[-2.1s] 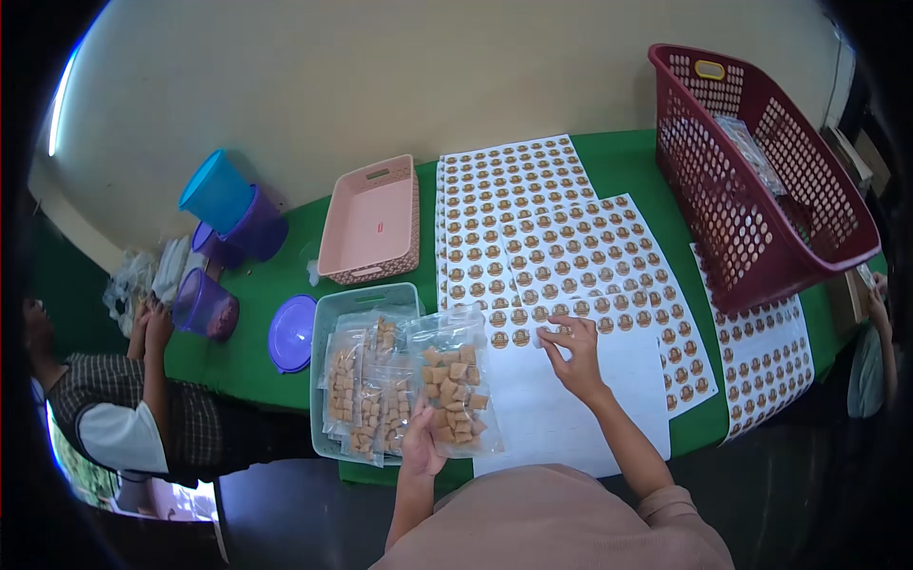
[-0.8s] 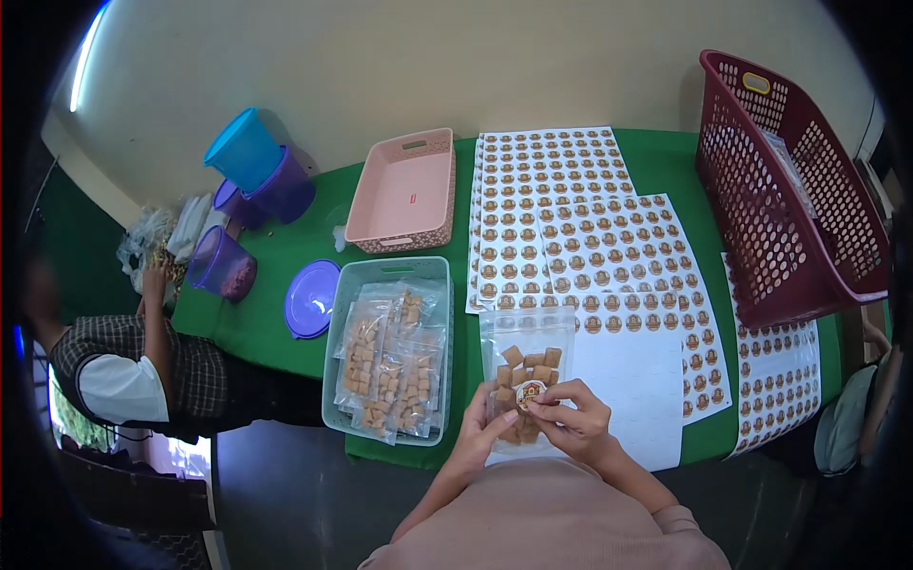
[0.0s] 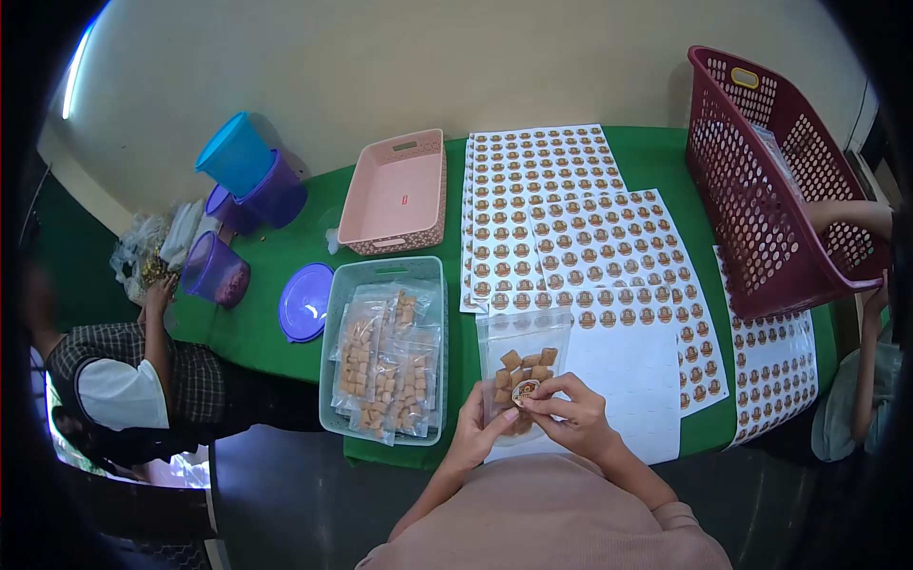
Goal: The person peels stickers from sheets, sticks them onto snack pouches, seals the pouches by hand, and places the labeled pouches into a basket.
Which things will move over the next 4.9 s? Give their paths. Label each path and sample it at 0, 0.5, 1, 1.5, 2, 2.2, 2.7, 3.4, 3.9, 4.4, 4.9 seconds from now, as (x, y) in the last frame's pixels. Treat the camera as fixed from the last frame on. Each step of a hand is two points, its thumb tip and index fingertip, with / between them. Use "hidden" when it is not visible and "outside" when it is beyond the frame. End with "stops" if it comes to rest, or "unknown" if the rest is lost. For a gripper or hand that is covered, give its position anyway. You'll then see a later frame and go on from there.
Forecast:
clear zip pouch of brown square snacks: (524, 375) (532, 373) (523, 363) (528, 382) (525, 400) (527, 409) (539, 409) (541, 498) (531, 561) outside outside
round brown logo sticker: (526, 393) (528, 392) (529, 390) (532, 393) (528, 399) (529, 404) (540, 408) (539, 497) (528, 562) outside outside
left hand: (513, 411)/(506, 380) (512, 411)/(510, 387) (509, 405)/(507, 384) (510, 403)/(512, 382) (521, 406)/(499, 413) (523, 411)/(491, 425) (535, 412)/(508, 428) (531, 489)/(515, 489) (523, 557)/(512, 553) outside outside
right hand: (532, 409)/(529, 404) (535, 412)/(531, 399) (535, 413)/(539, 388) (534, 402)/(558, 355) (532, 398)/(563, 421) (533, 404)/(567, 424) (546, 409)/(565, 431) (540, 513)/(528, 510) outside outside outside

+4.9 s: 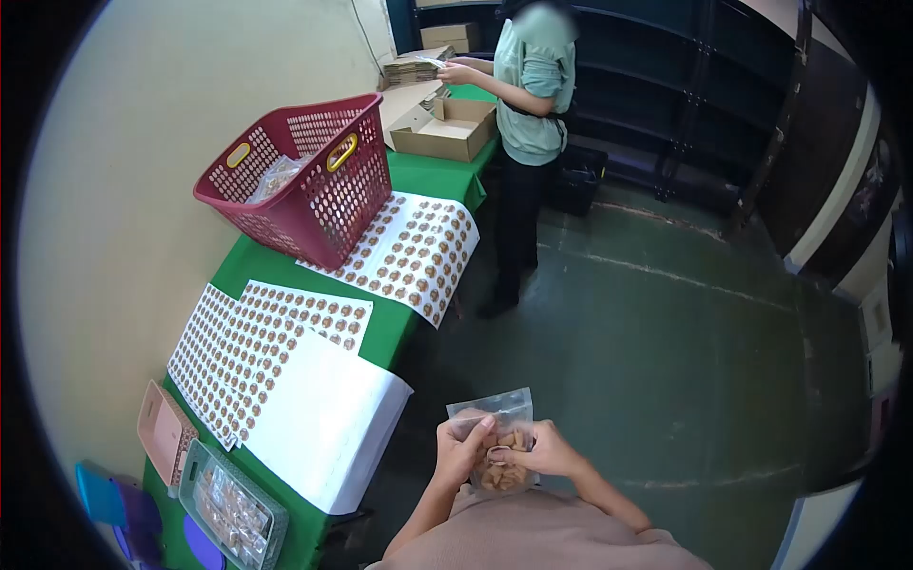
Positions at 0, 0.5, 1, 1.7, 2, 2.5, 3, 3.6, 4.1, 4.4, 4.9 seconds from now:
clear zip pouch of brown square snacks: (495, 443) (481, 341) (421, 291) (289, 108) (270, 116) (280, 136) (284, 137) (282, 133) (277, 144) (283, 148) (288, 150)
round brown logo sticker: (499, 455) (473, 338) (377, 212) (294, 93) hidden hidden hidden hidden (285, 127) (290, 131) (295, 136)
left hand: (489, 419)/(493, 421) (474, 307)/(478, 311) (407, 268)/(407, 272) (278, 84)/(270, 83) (283, 91)/(262, 100) (254, 108)/(269, 111) (284, 106)/(275, 118) (283, 114)/(264, 117) (270, 110)/(270, 119) (282, 113)/(278, 121) (277, 119)/(273, 126)
right hand: (496, 457)/(501, 438) (487, 310)/(474, 298) (414, 270)/(419, 267) (301, 71)/(305, 72) (271, 93)/(270, 102) (280, 100)/(272, 99) (287, 105)/(288, 108) (289, 104)/(288, 111) (285, 99)/(277, 92) (291, 109)/(285, 110) (287, 115)/(294, 112)

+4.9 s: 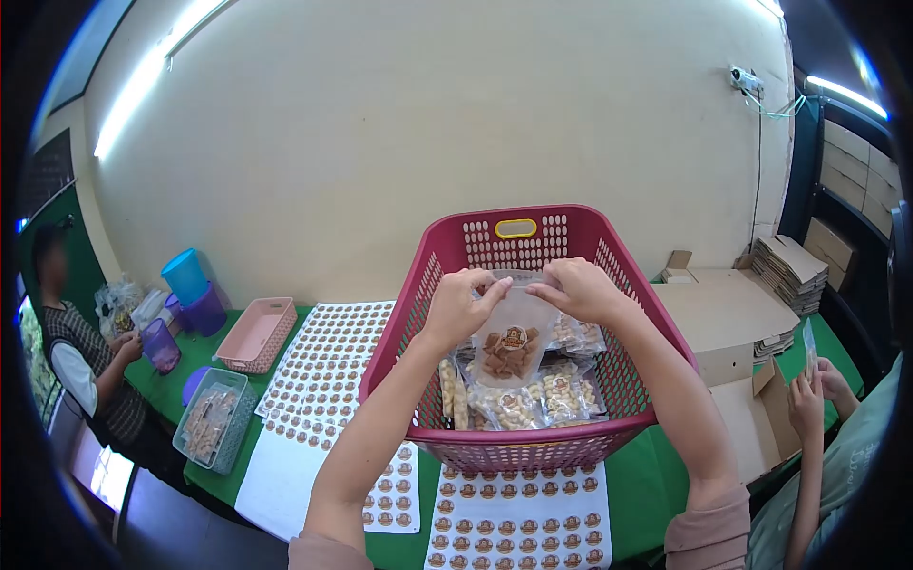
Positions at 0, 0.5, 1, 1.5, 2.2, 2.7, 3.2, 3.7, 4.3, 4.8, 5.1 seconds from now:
clear zip pouch of brown square snacks: (511, 331) (528, 297) (506, 275) (524, 312) (552, 307) (552, 307) hidden hidden hidden hidden hidden
round brown logo sticker: (514, 339) (528, 295) (509, 268) (513, 305) hidden hidden hidden hidden hidden hidden hidden
left hand: (507, 287)/(499, 289) (517, 287)/(516, 290) (510, 274)/(506, 280) (474, 269)/(460, 260) (483, 282)/(475, 278) (272, 495)/(276, 496) outside outside (166, 517)/(169, 516) (169, 442)/(173, 442) (188, 421)/(186, 413)
right hand: (534, 289)/(557, 290) (551, 240)/(542, 250) (521, 293)/(518, 275) (535, 323)/(536, 315) (561, 245)/(564, 255) (455, 545)/(459, 485) outside/(324, 551) unknown

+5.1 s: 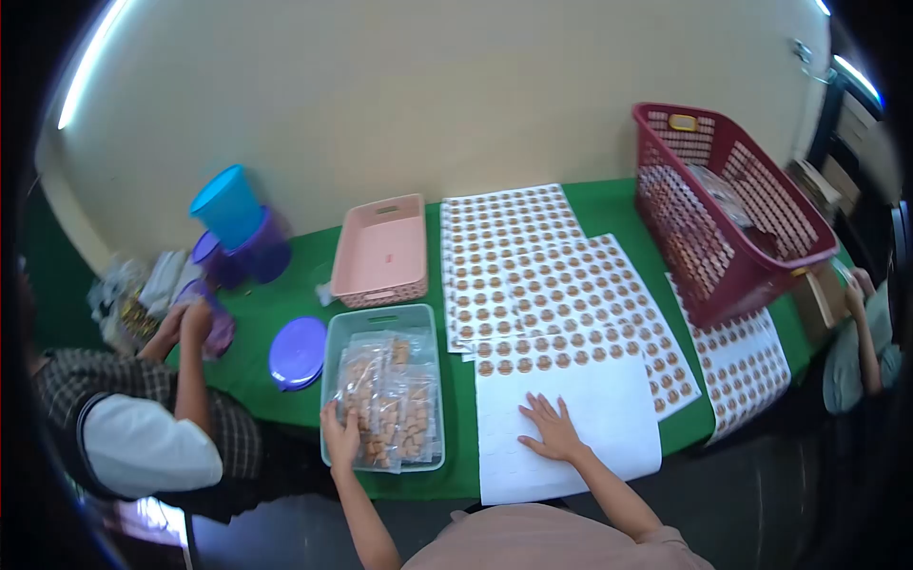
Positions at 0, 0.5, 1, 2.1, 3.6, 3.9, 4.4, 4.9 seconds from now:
clear zip pouch of brown square snacks: (357, 385) (346, 392) (366, 378) (559, 429) (781, 531) (806, 464) (806, 390) (789, 374)
round brown logo sticker: hidden hidden (632, 348) (642, 329) (771, 557) (800, 491) (805, 414) (785, 396)
left hand: (352, 415)/(336, 403) (345, 413)/(335, 402) (370, 418)/(353, 388) (540, 459)/(539, 446) (765, 544)/(770, 523) (795, 479)/(795, 460) (798, 407)/(795, 388) (788, 390)/(778, 373)
right hand: (523, 438)/(526, 407) (551, 417)/(566, 390) (611, 379)/(631, 359) (609, 371)/(648, 338) (760, 564)/(772, 563) (790, 499)/(803, 496) (799, 422)/(810, 414) (790, 393)/(800, 388)

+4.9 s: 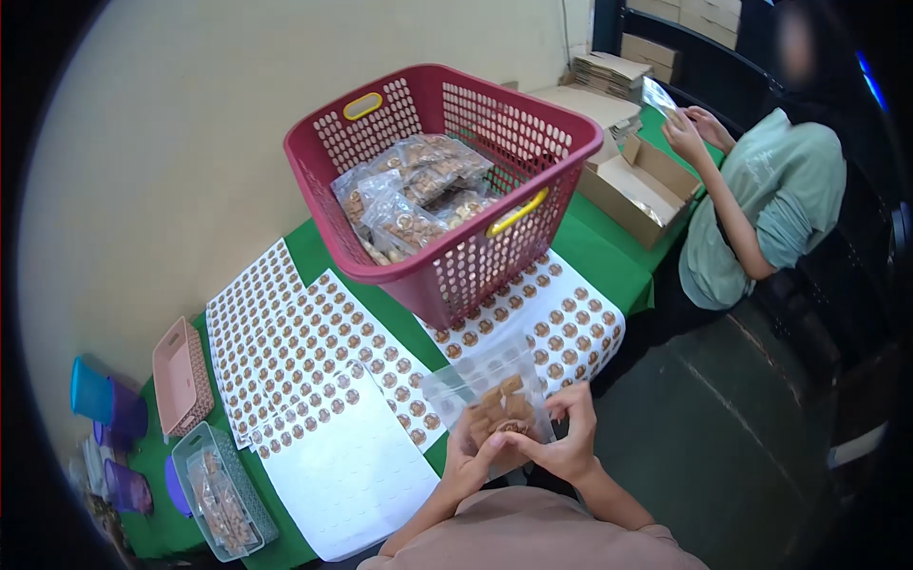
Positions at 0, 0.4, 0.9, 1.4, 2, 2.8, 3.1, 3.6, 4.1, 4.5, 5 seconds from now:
clear zip pouch of brown square snacks: (492, 409) (467, 393) (391, 436) (370, 446) (354, 453) (371, 444) (365, 443) (366, 445) (363, 431) (366, 439) (363, 445)
round brown logo sticker: (512, 432) (488, 414) (416, 450) (390, 461) (375, 464) (386, 452) (379, 451) (380, 452) (385, 446) (380, 447) (377, 452)
left hand: (499, 433)/(490, 400) (484, 418)/(468, 399) (417, 458)/(408, 444) (369, 467)/(368, 452) (354, 469)/(340, 462) (389, 462)/(372, 442) (376, 458)/(363, 441) (369, 455)/(363, 443) (390, 456)/(366, 439) (389, 454)/(368, 435) (375, 453)/(365, 445)
right hand: (512, 432)/(538, 415) (488, 417)/(481, 401) (421, 449)/(413, 444) (385, 463)/(392, 456) (369, 474)/(370, 459) (377, 449)/(376, 442) (372, 450)/(374, 444) (381, 458)/(366, 442) (379, 451)/(370, 437) (373, 452)/(371, 444) (376, 453)/(368, 446)

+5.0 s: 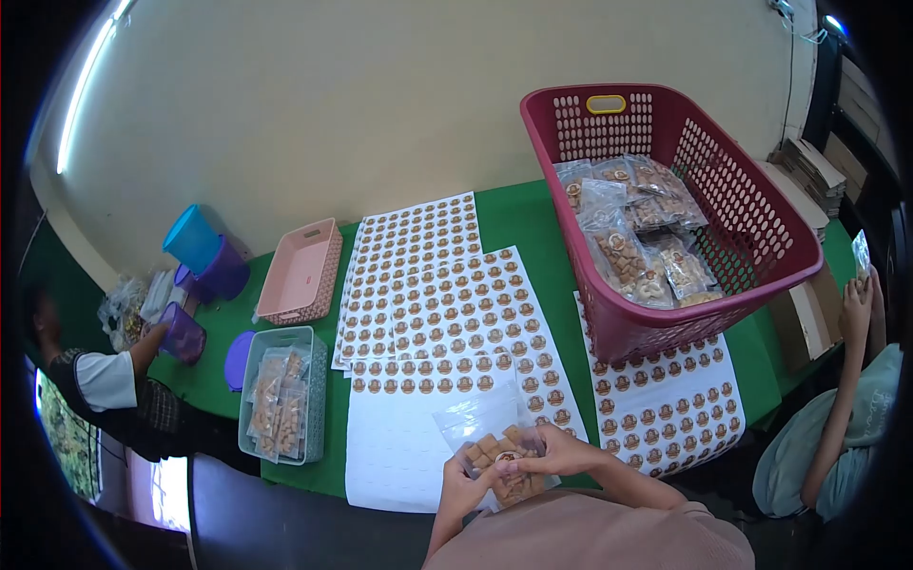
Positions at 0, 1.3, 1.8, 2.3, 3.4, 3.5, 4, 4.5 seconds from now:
clear zip pouch of brown square snacks: (496, 450) (594, 541) outside (491, 569) outside (505, 568) (557, 543) (672, 520)
left hand: (505, 463)/(494, 448) (578, 533)/(579, 533) outside (478, 564)/(477, 569) (495, 567)/outside (494, 567)/outside outside/(511, 528) (665, 502)/(656, 513)
right hand: (511, 467)/(499, 452) (603, 558)/(608, 526) (585, 569)/(581, 569) (628, 530)/(625, 537) (528, 562)/(528, 561) (528, 562)/(533, 562) (571, 546)/(558, 535) (672, 507)/(668, 487)

